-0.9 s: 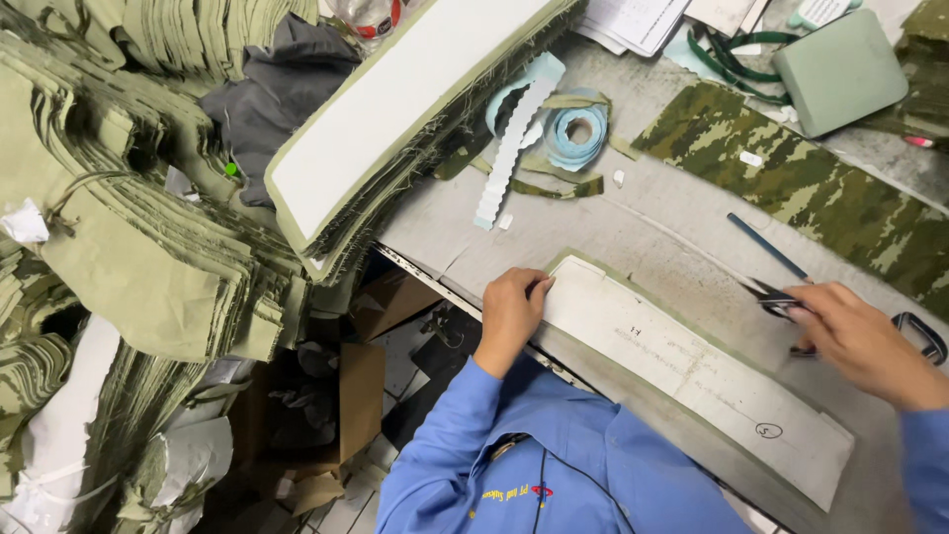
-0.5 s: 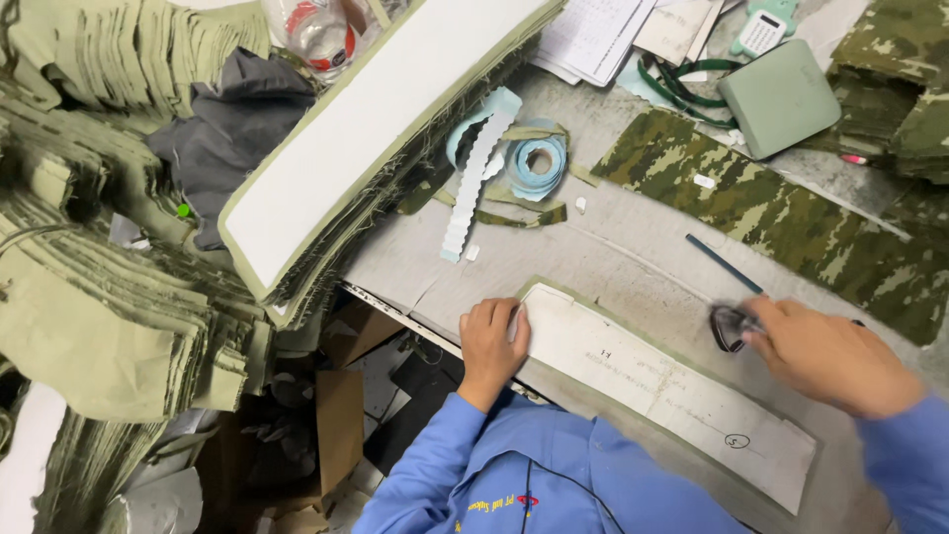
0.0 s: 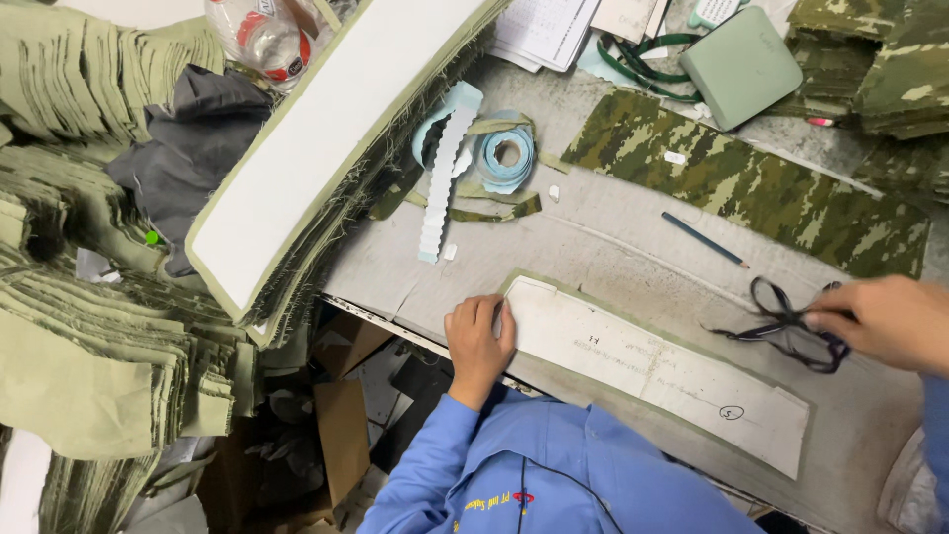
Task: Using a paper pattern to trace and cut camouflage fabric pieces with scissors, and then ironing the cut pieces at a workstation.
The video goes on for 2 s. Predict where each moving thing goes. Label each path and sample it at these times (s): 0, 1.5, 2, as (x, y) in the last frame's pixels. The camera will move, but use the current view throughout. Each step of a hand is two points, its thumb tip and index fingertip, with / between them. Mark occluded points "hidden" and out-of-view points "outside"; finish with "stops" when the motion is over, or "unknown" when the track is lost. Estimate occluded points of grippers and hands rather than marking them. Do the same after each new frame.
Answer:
small scissors with dark striped strap: (823, 322) (606, 269) (798, 355)
left hand: (505, 315)/(502, 310) (541, 326)/(549, 308) (697, 368)/(705, 354)
right hand: (811, 326)/(815, 325) (598, 294)/(615, 261) (784, 383)/(798, 350)

